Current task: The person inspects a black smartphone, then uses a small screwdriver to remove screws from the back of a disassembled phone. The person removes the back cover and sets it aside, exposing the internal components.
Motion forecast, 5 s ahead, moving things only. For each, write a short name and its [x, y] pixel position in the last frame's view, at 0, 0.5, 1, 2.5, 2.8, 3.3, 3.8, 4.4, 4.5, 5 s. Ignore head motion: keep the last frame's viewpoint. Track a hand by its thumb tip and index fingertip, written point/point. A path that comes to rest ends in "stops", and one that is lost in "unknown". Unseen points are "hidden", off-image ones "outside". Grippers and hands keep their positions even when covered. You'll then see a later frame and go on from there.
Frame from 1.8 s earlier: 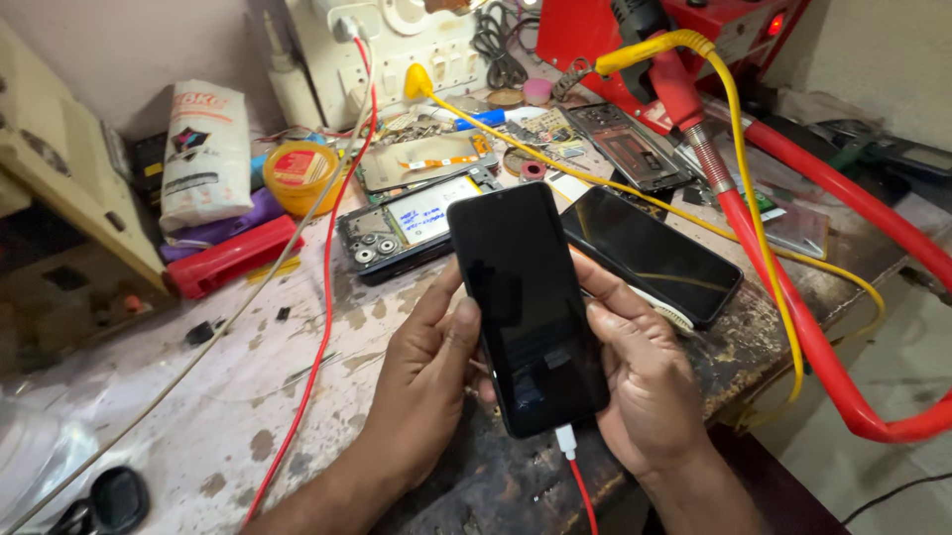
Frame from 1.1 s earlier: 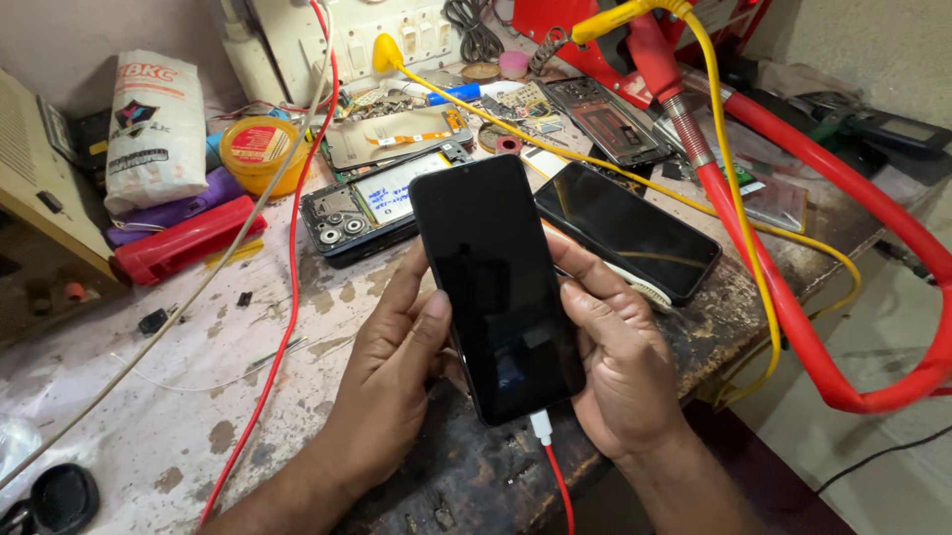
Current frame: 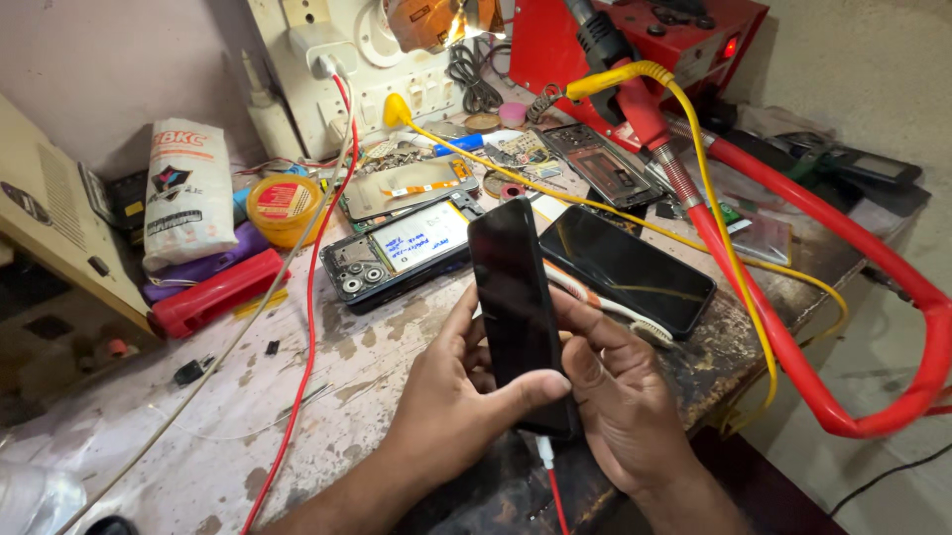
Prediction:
black smartphone: [519, 312] [510, 316] [473, 317] [481, 294] [491, 293] [483, 293] [486, 297] [499, 292] [496, 295] [509, 301]
left hand: [559, 384]/[528, 290] [539, 375]/[499, 283] [505, 375]/[488, 274] [518, 340]/[461, 263] [533, 347]/[469, 260] [533, 353]/[459, 263] [542, 374]/[458, 263] [564, 387]/[491, 252] [564, 395]/[506, 259] [563, 392]/[467, 258]
right hand: [580, 341]/[540, 296] [583, 418]/[549, 347] [571, 427]/[565, 401] [562, 409]/[548, 350] [566, 416]/[570, 342] [557, 404]/[579, 333] [554, 393]/[579, 347] [536, 346]/[523, 208] [534, 340]/[513, 186] [494, 242]/[478, 169]

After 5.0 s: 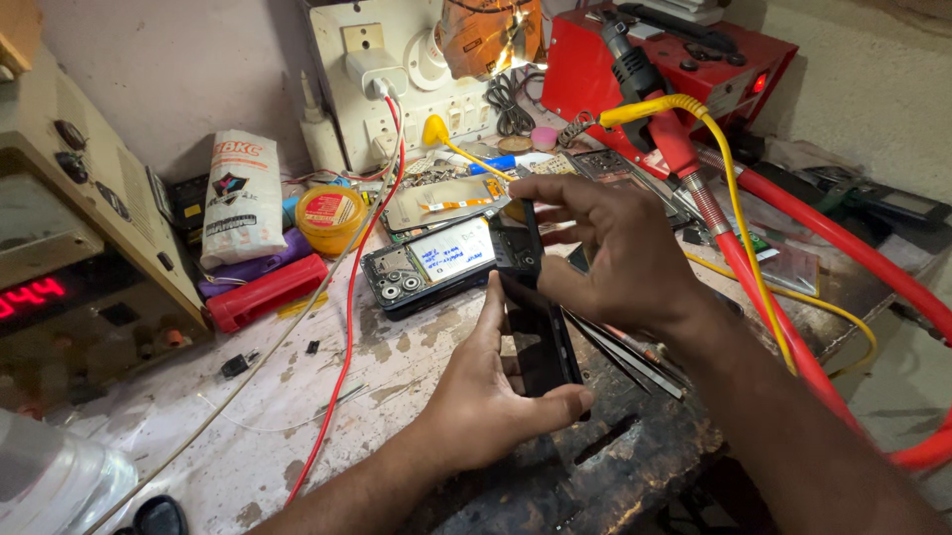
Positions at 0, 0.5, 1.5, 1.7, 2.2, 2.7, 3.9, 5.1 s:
black smartphone: [535, 312] [541, 312] [568, 322] [571, 325] [530, 313] [527, 311] [538, 311] [578, 301]
left hand: [585, 399]/[495, 272] [583, 402]/[516, 271] [595, 436]/[516, 263] [594, 438]/[516, 265] [529, 339]/[524, 284] [535, 343]/[501, 268] [543, 345]/[575, 312] [555, 385]/[558, 299]
right hand: [526, 257]/[514, 190] [552, 232]/[525, 195] [619, 239]/[562, 213] [615, 237]/[566, 225] [562, 418]/[558, 335] [561, 418]/[562, 325] [556, 423]/[573, 314] [585, 397]/[597, 302]

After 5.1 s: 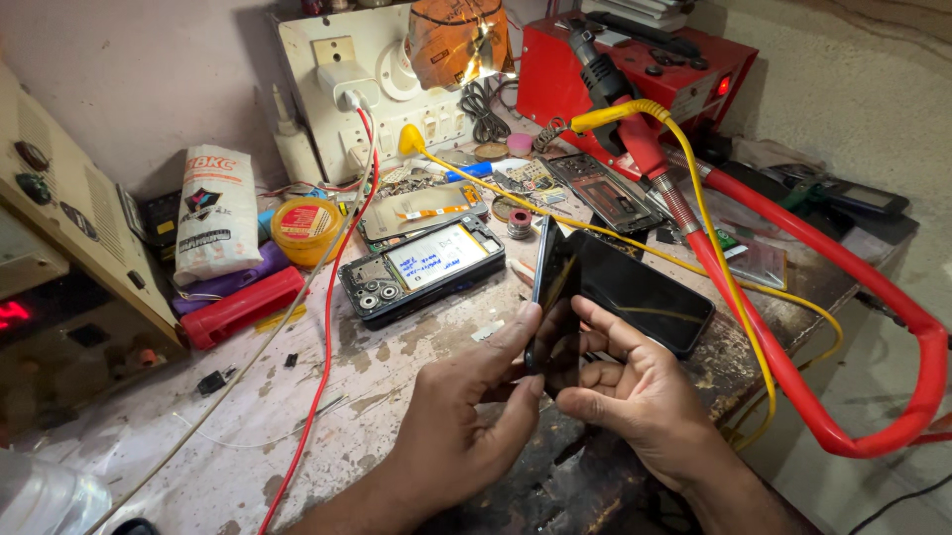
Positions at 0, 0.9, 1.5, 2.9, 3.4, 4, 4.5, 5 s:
black smartphone: [555, 305] [552, 307] [550, 307] [541, 308] [523, 335] [521, 333] [518, 330] [506, 330]
left hand: [534, 389]/[533, 304] [511, 366]/[523, 306] [515, 374]/[520, 302] [518, 388]/[515, 297] [487, 333]/[455, 224] [448, 291]/[453, 233] [447, 296]/[452, 239] [434, 304]/[447, 263]
right hand: [565, 399]/[576, 305] [551, 396]/[577, 304] [544, 396]/[569, 303] [525, 412]/[572, 293] [533, 434]/[555, 314] [520, 432]/[563, 311] [519, 428]/[567, 310] [519, 419]/[556, 316]

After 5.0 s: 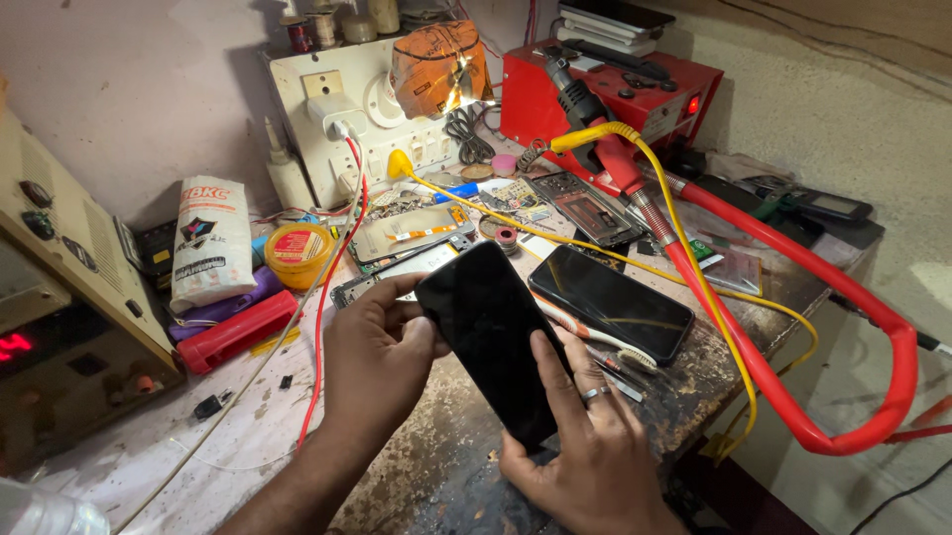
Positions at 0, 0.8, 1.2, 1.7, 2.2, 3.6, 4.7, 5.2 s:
black smartphone: [495, 345] [498, 342] [505, 342] [507, 345] [512, 346] [508, 356] [500, 362] [498, 364]
small black SIM tray: hidden hidden hidden [439, 309] [432, 310] hidden [422, 369] [422, 369]
left hand: [424, 321]/[436, 282] [432, 312]/[430, 309] [438, 304]/[441, 303] [439, 304]/[446, 309] [413, 323]/[432, 321] [459, 336]/[438, 252] [430, 303]/[441, 267] [417, 300]/[432, 271]
right hand: [512, 432]/[543, 329] [510, 433]/[546, 330] [509, 435]/[549, 328] [507, 435]/[545, 326] [517, 432]/[549, 326] [531, 456]/[535, 338] [521, 460]/[532, 340] [521, 461]/[534, 340]

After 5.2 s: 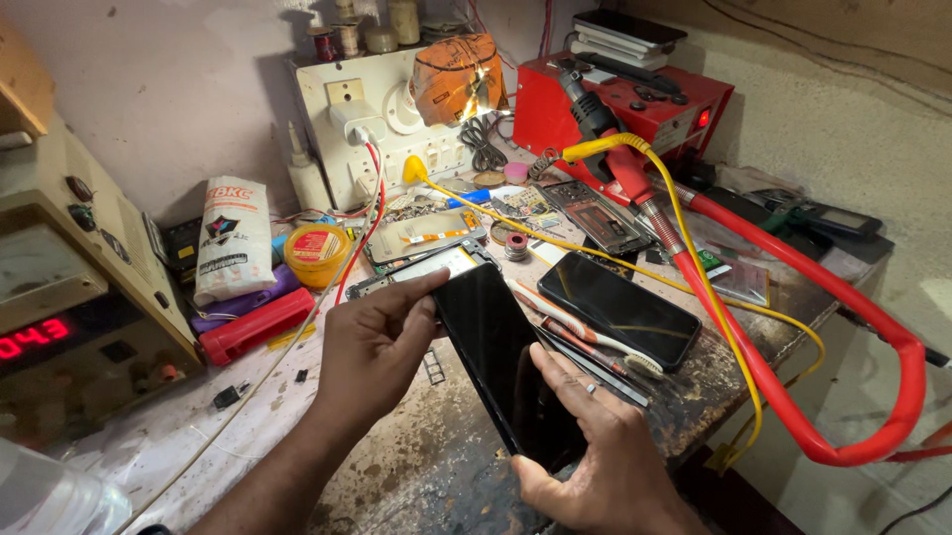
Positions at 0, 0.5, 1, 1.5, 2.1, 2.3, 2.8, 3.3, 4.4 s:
black smartphone: [507, 366] [506, 366] [502, 350] [519, 340] [542, 323] [539, 320] [545, 316] [543, 318] [481, 438]
black phone back cover: hidden hidden [493, 354] [473, 367] [461, 371] [470, 375] [467, 337] [476, 328] [493, 333]
left hand: [429, 301]/[444, 274] [418, 296]/[435, 284] [505, 351]/[438, 242] [465, 341]/[423, 257] [439, 330]/[400, 276] [455, 333]/[414, 275] [427, 323]/[403, 281] [473, 346]/[404, 282] [425, 464]/[423, 373]
right hand: [528, 462]/[543, 344] [528, 461]/[543, 343] [551, 421]/[527, 342] [567, 374]/[540, 354] [617, 349]/[568, 330] [612, 345]/[563, 329] [624, 346]/[579, 330] [622, 344]/[579, 331] [502, 509]/[510, 402]

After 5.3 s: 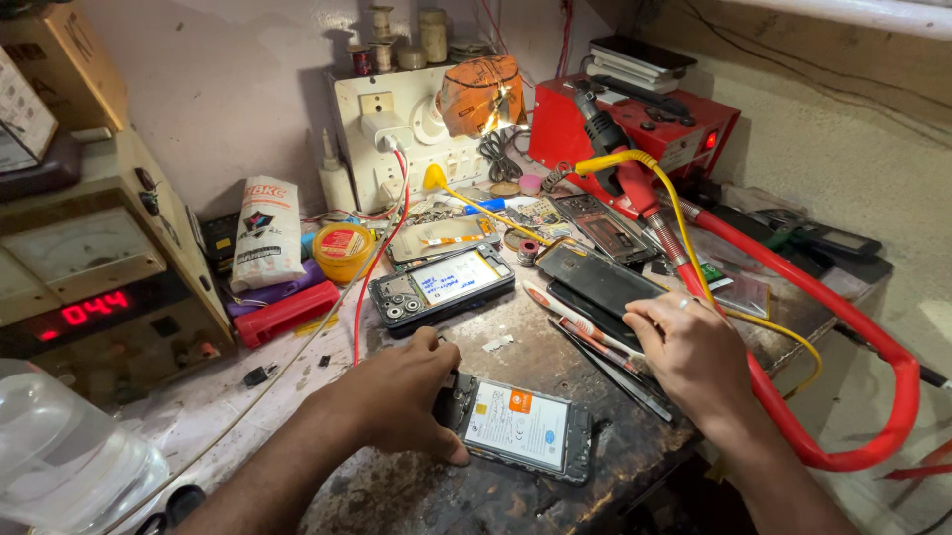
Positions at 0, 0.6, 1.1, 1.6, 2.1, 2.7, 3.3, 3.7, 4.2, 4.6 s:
black smartphone: [513, 425] [510, 398] [504, 400] [489, 398] stops
small copper-colored screwdriver: [601, 345] [579, 334] [584, 326] [567, 291] [574, 316] [575, 317] [577, 319] [565, 321] [572, 318] [571, 315]
left hand: [457, 468]/[443, 375] [493, 450]/[439, 362] [533, 446]/[500, 390] [560, 448]/[524, 371] [552, 450]/[525, 383] [554, 451]/[528, 382] [554, 449]/[533, 374] [555, 453]/[547, 382] [557, 452]/[532, 381] [547, 417]/[538, 358]
right hand: [628, 318]/[633, 310] [591, 344]/[591, 335] [599, 345]/[595, 307] [578, 309]/[569, 287] [564, 336]/[598, 275] [562, 336]/[600, 276] [562, 327]/[594, 277] [572, 324]/[580, 283] [580, 323]/[597, 280] [569, 332]/[587, 279]

